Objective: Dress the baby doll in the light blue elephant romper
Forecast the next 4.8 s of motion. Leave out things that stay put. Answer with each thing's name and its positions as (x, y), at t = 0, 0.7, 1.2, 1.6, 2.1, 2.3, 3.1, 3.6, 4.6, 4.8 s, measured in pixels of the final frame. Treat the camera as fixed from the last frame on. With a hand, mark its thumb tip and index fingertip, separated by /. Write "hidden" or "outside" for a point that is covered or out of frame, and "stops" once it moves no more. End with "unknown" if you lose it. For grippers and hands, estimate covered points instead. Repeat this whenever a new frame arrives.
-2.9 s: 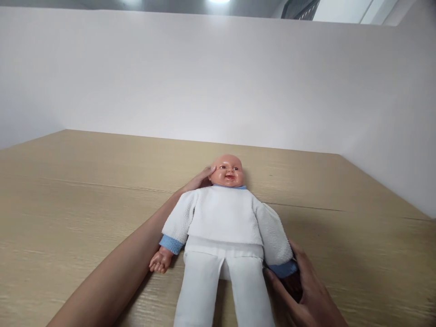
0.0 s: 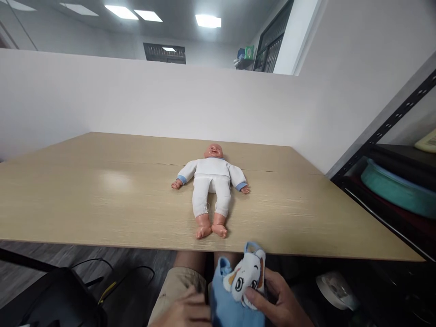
light blue elephant romper: (238, 292) (223, 201) (216, 179) (217, 177) (220, 177) (220, 173) (224, 169) (223, 170) (212, 214) (212, 213)
right hand: (246, 286)/(240, 274) (268, 148)/(271, 161) (238, 170)/(233, 164) (235, 186)/(219, 171) (231, 185)/(221, 183) (230, 183)/(219, 176) (242, 174)/(226, 169) (239, 183)/(220, 176) (218, 216)/(213, 201) (218, 214)/(214, 200)

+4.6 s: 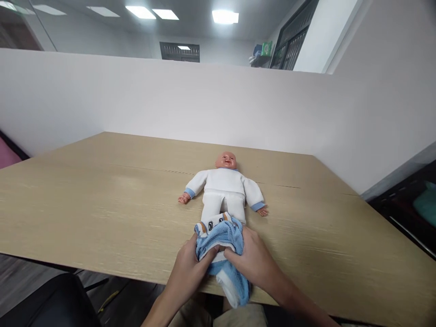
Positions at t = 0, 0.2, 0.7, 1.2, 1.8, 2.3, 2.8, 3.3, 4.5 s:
light blue elephant romper: (222, 245) (222, 242) (224, 240) (215, 250) (218, 224) (218, 226) (224, 231) (229, 231) (235, 232)
left hand: (218, 243)/(215, 235) (217, 240)/(215, 232) (209, 241)/(206, 219) (204, 253)/(207, 247) (201, 224)/(204, 215) (202, 223)/(205, 207) (203, 213)/(206, 198) (231, 222)/(225, 209) (225, 228)/(235, 226)
right hand: (229, 248)/(224, 227) (229, 243)/(225, 224) (231, 239)/(229, 232) unknown

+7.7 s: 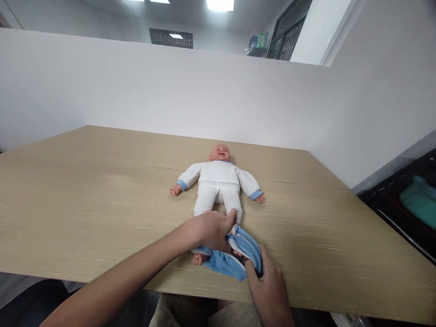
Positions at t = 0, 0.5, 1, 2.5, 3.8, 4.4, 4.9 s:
light blue elephant romper: (235, 252) (230, 245) (227, 230) (218, 226) (215, 203) (213, 213) (216, 209)
left hand: (233, 256)/(235, 220) (227, 247)/(230, 220) (223, 232)/(227, 222) (198, 216)/(199, 217) (207, 177)/(203, 180) (197, 178)/(195, 182) (198, 182)/(197, 189)
right hand: (248, 257)/(251, 244) (240, 247)/(242, 230) (245, 233)/(244, 226) (238, 204)/(235, 203) (234, 181)/(236, 185) (237, 190)/(237, 192) (238, 187)/(237, 188)

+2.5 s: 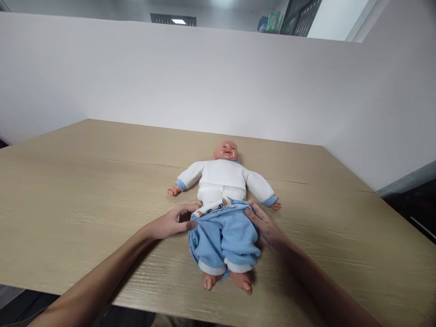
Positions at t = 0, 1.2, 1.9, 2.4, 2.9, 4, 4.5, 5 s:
light blue elephant romper: (223, 234) (220, 208) (218, 219) (221, 213) (220, 220) (218, 216) stops
left hand: (201, 224)/(202, 223) (211, 178)/(206, 181) (199, 179)/(198, 183) (202, 183)/(200, 190) (202, 187)/(202, 188) (199, 188)/(198, 191) (200, 182)/(206, 182) (199, 179)/(200, 183)
right hand: (246, 209)/(243, 207) (242, 183)/(244, 186) (246, 193)/(244, 194) (246, 189)/(244, 190) (247, 192)/(249, 196) (245, 202)/(242, 200) (247, 194)/(241, 188) unknown

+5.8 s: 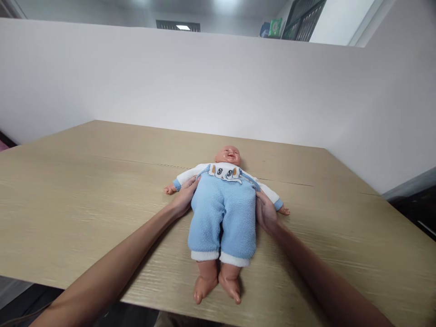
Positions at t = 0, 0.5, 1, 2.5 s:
left hand: (203, 177)/(208, 177) (202, 178)/(205, 180) (201, 175)/(202, 177) (190, 180)/(193, 177)
right hand: (253, 191)/(249, 184) (254, 192)/(253, 195) (254, 171)/(254, 181) (206, 167)/(199, 165)

